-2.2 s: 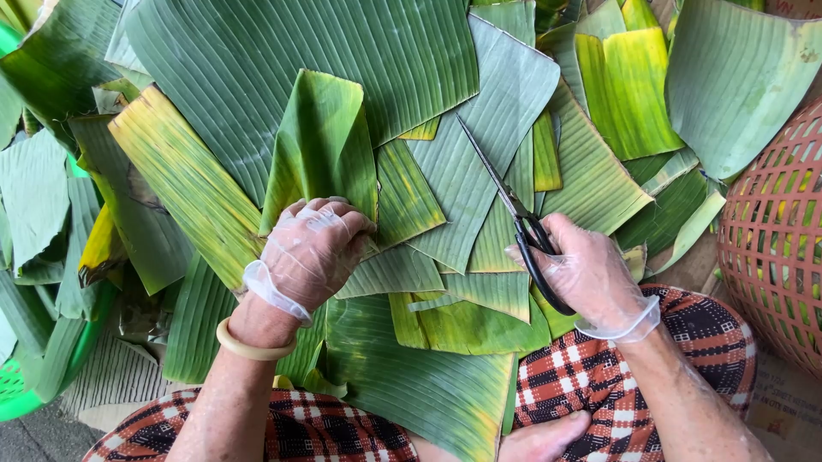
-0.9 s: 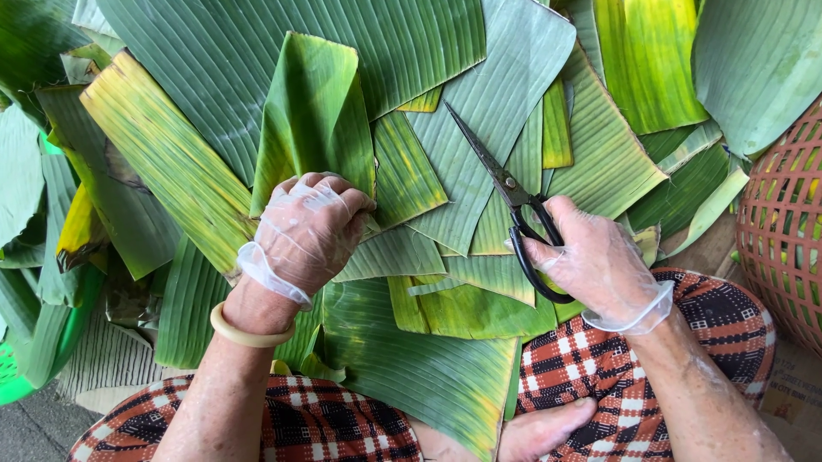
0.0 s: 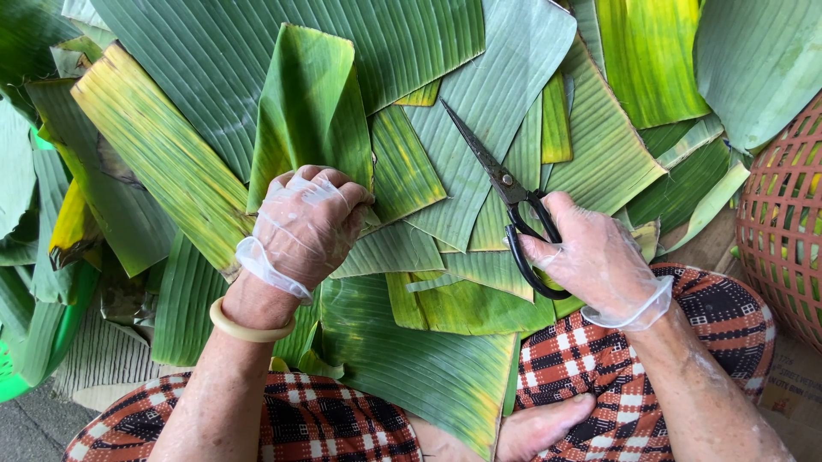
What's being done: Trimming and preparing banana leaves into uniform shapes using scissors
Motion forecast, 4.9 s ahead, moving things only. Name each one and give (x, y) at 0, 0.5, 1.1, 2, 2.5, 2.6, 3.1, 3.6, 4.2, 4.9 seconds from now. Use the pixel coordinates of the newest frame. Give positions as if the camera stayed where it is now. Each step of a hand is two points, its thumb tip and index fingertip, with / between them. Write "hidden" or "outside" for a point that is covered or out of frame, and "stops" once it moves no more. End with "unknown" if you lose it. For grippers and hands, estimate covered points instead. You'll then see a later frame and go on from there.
black-handled scissors: (509, 186) (536, 183) (558, 177) (561, 168) (555, 175) (556, 177) (549, 175) (536, 202) (462, 281) (462, 275)
creased green square leaf: (310, 109) (311, 108) (146, 62) (143, 109) stops
large blue-green ribbed leaf: (244, 38) (244, 38) outside (311, 4) stops
small notched green leaf piece: hidden hidden hidden hidden (298, 124) (298, 184) (376, 123) (325, 48) (319, 173) (345, 200)
left hand: (361, 210)/(359, 206) (362, 214)/(365, 183) (103, 119)/(95, 96) (371, 171)/(357, 173) (351, 190)/(355, 180) (157, 270)/(106, 242) (305, 184)/(285, 162) (298, 78)/(272, 60) (347, 216)/(336, 205) (374, 260)/(369, 234)
right hand: (525, 240)/(545, 225) (516, 224)/(538, 212) (538, 222)/(551, 204) (539, 213)/(550, 199) (533, 209)/(543, 199) (541, 221)/(546, 205) (526, 206)/(540, 201) (535, 228)/(515, 251) (469, 329)/(471, 334) (475, 306)/(468, 325)

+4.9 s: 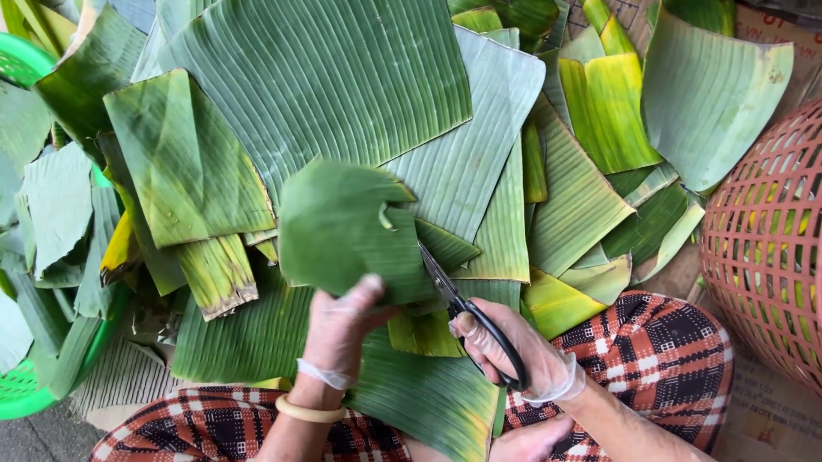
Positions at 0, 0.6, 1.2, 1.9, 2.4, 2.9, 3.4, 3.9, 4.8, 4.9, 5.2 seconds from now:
black-handled scissors: (453, 298) (464, 278) (464, 267) (566, 219) (609, 199) (594, 199) (597, 196) (563, 216) (553, 210) (552, 212) (546, 212)
large blue-green ribbed leaf: (327, 77) (327, 77) (327, 77) (327, 77) (327, 77) (327, 77) (233, 38) (203, 7) stops
small notched green leaf piece: (349, 231) (382, 234) (383, 239) (40, 229) (61, 220) (117, 196) stops
dark green leaf piece with scorched edge: hidden hidden hidden hidden hidden hidden (420, 239) (420, 239) (270, 188) (299, 172) (330, 153)
curled yellow-green leaf with pale underside: hidden hidden hidden hidden hidden hidden (472, 122) (472, 122) (163, 126) (202, 112) (216, 107)
long pale blue-grey leaf: (475, 148) (475, 148) (475, 148) (475, 148) (497, 63) (475, 78) (285, 147) (362, 136) hidden hidden hidden
left hand: (374, 284)/(369, 262) (339, 272)/(323, 270) (360, 248)/(359, 213) (33, 265)/(43, 259) (475, 141)/(511, 75) (498, 179)/(474, 80) (225, 136)/(236, 117) (355, 193)/(366, 156) (184, 188)/(190, 204) (221, 191)/(200, 185) (237, 191)/(196, 173)
right hand: (465, 325)/(460, 345) (487, 309)/(447, 313) (480, 315)/(452, 313) (586, 252)/(550, 271) (625, 222)/(574, 244) (605, 226)/(564, 244) (604, 229)/(567, 250) (562, 249)/(556, 260) (556, 254)/(552, 257) (552, 250)/(554, 257) (552, 251)/(550, 248)

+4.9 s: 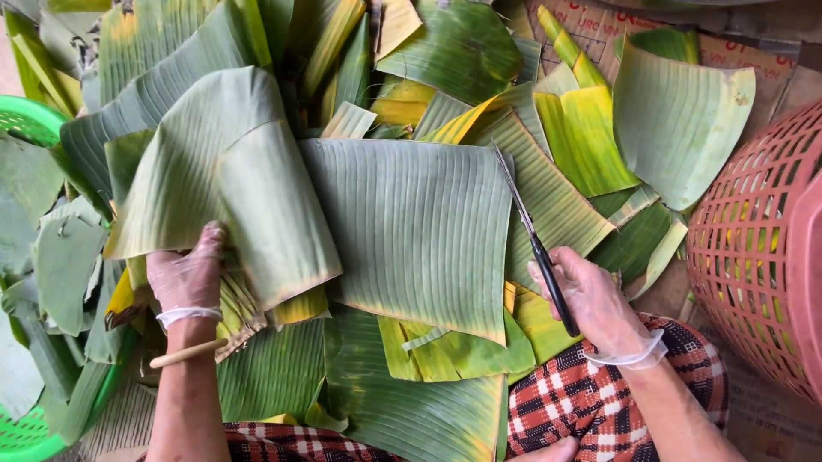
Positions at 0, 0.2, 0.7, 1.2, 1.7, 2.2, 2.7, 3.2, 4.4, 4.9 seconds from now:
black-handled scissors: (532, 234) (526, 234) (525, 231) (520, 232) (520, 234) (518, 233) stops
dark green leaf piece with scorched edge: (280, 212) (305, 195) (382, 173) stops
curled yellow-green leaf with pale underside: (186, 160) (198, 157) (233, 140) (288, 137) (287, 136) (286, 136) (283, 136) (285, 142) (290, 141) (344, 127)
left hand: (211, 229)/(190, 225) (225, 229)/(185, 214) (189, 228)/(66, 222) (298, 229)/(296, 199) (308, 236)/(298, 199) (300, 238)/(298, 201) (298, 239)/(298, 201) (299, 240)/(299, 202) (328, 262)/(322, 209) (412, 275)/(423, 229)

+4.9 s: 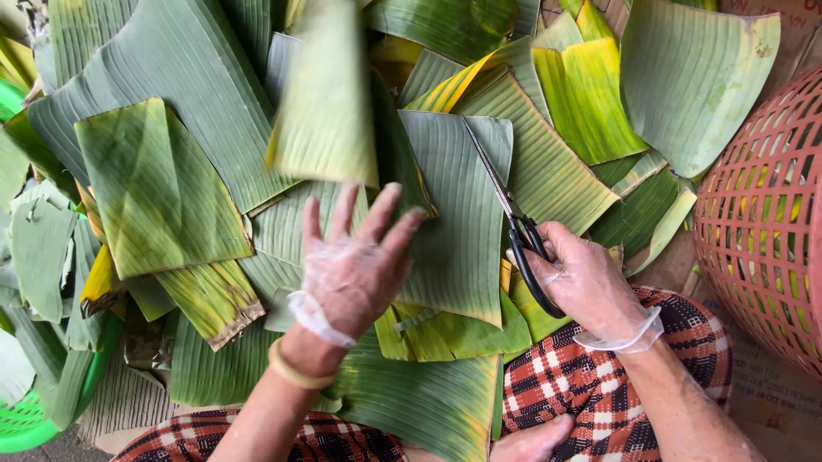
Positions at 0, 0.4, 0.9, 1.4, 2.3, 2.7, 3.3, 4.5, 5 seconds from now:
black-handled scissors: (510, 212) (515, 217) (514, 213) (505, 223) (431, 372) (416, 346) (403, 326) (497, 281) (525, 290)
dark green leaf piece with scorched edge: (398, 154) (271, 76) (348, 219) (362, 231) (302, 272) (333, 289) (335, 318) hidden hidden
curled yellow-green leaf with pale underside: (327, 96) (338, 92) (353, 86) stops
left hand: (405, 257)/(416, 208) (244, 167)/(241, 162) (397, 328)/(397, 298) (324, 247)/(305, 221) (329, 297)/(351, 335) (366, 325)/(384, 360) (376, 348)/(392, 347) unknown
right hand: (524, 256)/(529, 249) (532, 264)/(534, 245) (531, 259)/(531, 246) (519, 266)/(516, 250) (454, 451)/(433, 403) (433, 425)/(431, 372) (429, 343)/(413, 372) (512, 303)/(489, 326) (531, 308)/(516, 323)

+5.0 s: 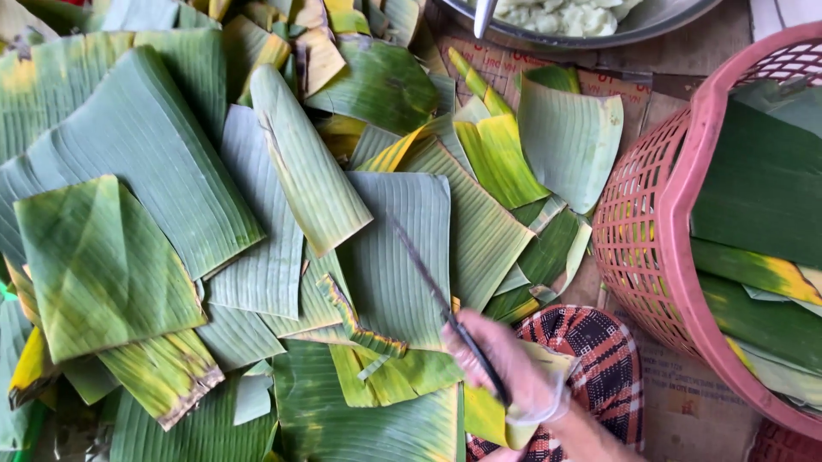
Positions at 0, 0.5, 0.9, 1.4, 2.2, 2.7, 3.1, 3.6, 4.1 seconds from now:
black-handled scissors: (450, 317) (514, 218) (494, 213) stops
creased green square leaf: (105, 267) (105, 267) (105, 267) (105, 267) (105, 267) (105, 267) (105, 267) (36, 271) (45, 287)
large blue-green ribbed leaf: (148, 154) (148, 154) (148, 154) (148, 154) (148, 154) (148, 154) (148, 154) (5, 178) (15, 153)
long pale blue-grey leaf: (261, 225) (261, 225) (226, 283) (133, 222) (214, 199) (223, 68) (223, 68) (67, 165) (103, 146)
grey-blue square leaf with tan edge: (396, 257) (396, 257) (396, 257) (396, 257) (355, 247) (305, 146) hidden hidden hidden
glossy dark green leaf scrap: (376, 83) (376, 83) (376, 83) (349, 46) (324, 281) (339, 75) hidden hidden hidden
olive ribbed leaf: (482, 225) (482, 225) (482, 225) (482, 225) (482, 225) (482, 225) (482, 225) (417, 234) (285, 51)
right hand: (460, 333)/(452, 349) (518, 262)/(536, 245) (397, 190)/(417, 125) (415, 67)/(414, 66) (345, 292)/(343, 280) (313, 56)/(354, 64) (399, 221)/(400, 157) (479, 164)/(456, 153) (324, 183)/(320, 168)

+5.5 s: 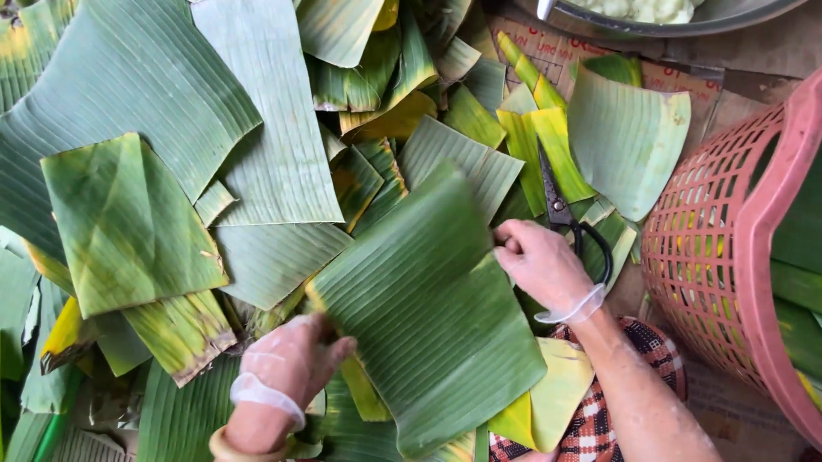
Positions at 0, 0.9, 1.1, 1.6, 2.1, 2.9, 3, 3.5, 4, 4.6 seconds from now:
broad dark green leaf with yellow rim: (424, 308) (396, 366) (388, 383) (403, 337) (426, 330) (414, 324) (413, 322) (399, 318) (384, 308) (384, 312)
left hand: (348, 340)/(326, 341) (349, 357)/(368, 325) (350, 353)/(365, 328) (304, 310)/(295, 304) (347, 342)/(351, 295) (332, 316)/(335, 277) (334, 316)/(333, 276) (341, 315)/(341, 280) (327, 299)/(320, 273) (326, 301)/(317, 278)
right hand: (501, 251)/(505, 238) (406, 324)/(410, 311) (390, 367)/(381, 296) (450, 253)/(461, 248) (451, 270)/(452, 256) (453, 261)/(459, 264) (457, 260)/(462, 262) (480, 242)/(481, 241) (473, 247)/(476, 253) (476, 241)/(484, 252)

